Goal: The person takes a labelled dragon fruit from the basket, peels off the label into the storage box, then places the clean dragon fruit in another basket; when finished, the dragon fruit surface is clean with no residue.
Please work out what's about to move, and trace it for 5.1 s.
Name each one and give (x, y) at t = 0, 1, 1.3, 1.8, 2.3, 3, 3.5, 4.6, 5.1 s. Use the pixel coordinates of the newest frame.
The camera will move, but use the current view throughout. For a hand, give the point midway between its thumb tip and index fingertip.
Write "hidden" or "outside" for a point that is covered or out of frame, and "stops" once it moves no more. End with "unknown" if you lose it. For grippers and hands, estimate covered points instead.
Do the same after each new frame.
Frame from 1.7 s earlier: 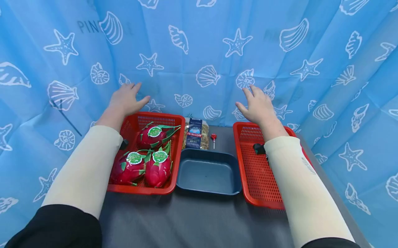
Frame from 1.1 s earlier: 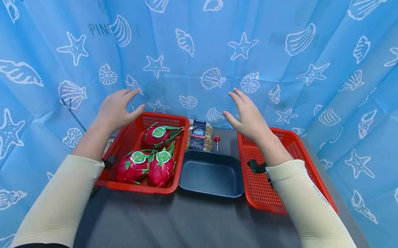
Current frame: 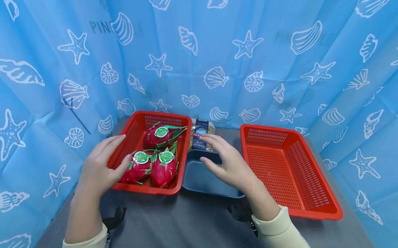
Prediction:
red dragon fruit: (164, 171) (159, 173) (159, 174) (157, 171) (160, 165) (204, 181) (210, 213) (197, 207) (197, 207)
left hand: (131, 148) (111, 178) (111, 178) (111, 178) (111, 177) (111, 177) (111, 178) (118, 177) (159, 185)
right hand: (203, 149) (163, 171) (163, 173) (163, 167) (169, 162) (215, 177) (218, 205) (200, 204) (200, 205)

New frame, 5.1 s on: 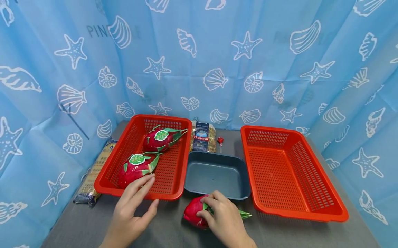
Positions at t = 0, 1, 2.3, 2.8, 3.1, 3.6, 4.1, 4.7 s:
red dragon fruit: (200, 211) (199, 211) (202, 212) (203, 211) (200, 213) (193, 216) stops
round green and white label: hidden hidden (212, 207) (212, 191) (205, 178) (196, 179) (192, 180) (191, 182)
left hand: (161, 190) (207, 210) (205, 209) (202, 209) (198, 210) (192, 212) (190, 211) (189, 210)
right hand: (202, 210) (204, 210) (218, 202) (218, 187) (212, 176) (202, 177) (199, 180) (197, 181)

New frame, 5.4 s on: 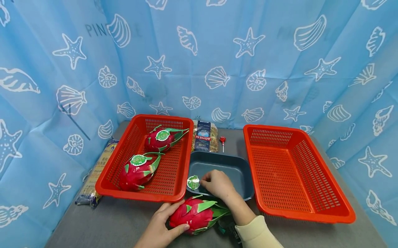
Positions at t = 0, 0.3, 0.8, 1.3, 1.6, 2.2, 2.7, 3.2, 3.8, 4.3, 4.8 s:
red dragon fruit: (193, 216) (194, 216) (194, 216) (195, 217) (195, 218) (195, 218) (196, 220) (206, 222) (229, 183) (268, 176) (292, 192)
left hand: (192, 212) (192, 212) (193, 213) (194, 217) (195, 218) (193, 215) (193, 214) (196, 211) (223, 180) (266, 173) (298, 190)
right hand: (203, 185) (200, 194) (203, 185) (219, 188) (254, 181) (333, 190) (359, 211) (354, 207) stops

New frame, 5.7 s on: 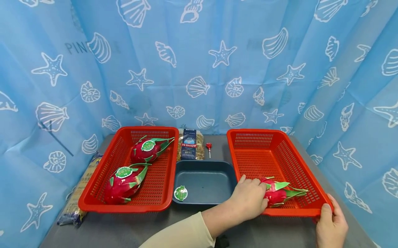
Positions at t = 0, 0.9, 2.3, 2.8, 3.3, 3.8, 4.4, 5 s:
left hand: (270, 196) (261, 197) (112, 191) (93, 196) stops
right hand: (333, 199) (332, 199) (333, 200) (334, 199) (333, 198) (264, 160) (179, 154) (145, 176)

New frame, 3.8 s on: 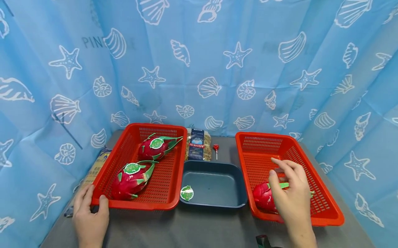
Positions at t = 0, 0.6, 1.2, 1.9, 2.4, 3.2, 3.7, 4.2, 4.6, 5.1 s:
red dragon fruit: (130, 182) (130, 182) (130, 182) (130, 182) (135, 182) (144, 167) (188, 181) (204, 223) (200, 227) (201, 224)
round green and white label: (132, 168) (132, 168) (132, 168) (132, 169) (135, 171) (152, 155) (202, 174) (217, 218) (209, 220) (213, 215)
right hand: (276, 165) (189, 154) (153, 174) (150, 178) (153, 177) (170, 165) (216, 188) (231, 232) (223, 234) (224, 232)

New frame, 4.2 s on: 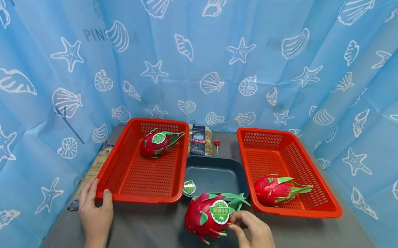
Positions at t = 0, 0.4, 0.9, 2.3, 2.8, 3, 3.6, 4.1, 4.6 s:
round green and white label: (220, 211) (212, 214) (215, 209) (216, 210) (216, 210) (216, 211) (216, 212) (221, 196) (214, 175)
left hand: (104, 183) (104, 184) (107, 186) (206, 213) (205, 213) (206, 214) (206, 214) (204, 212) (203, 212)
right hand: (233, 225) (225, 227) (225, 225) (225, 227) (230, 213) (225, 206) (223, 207) (230, 193) (222, 175)

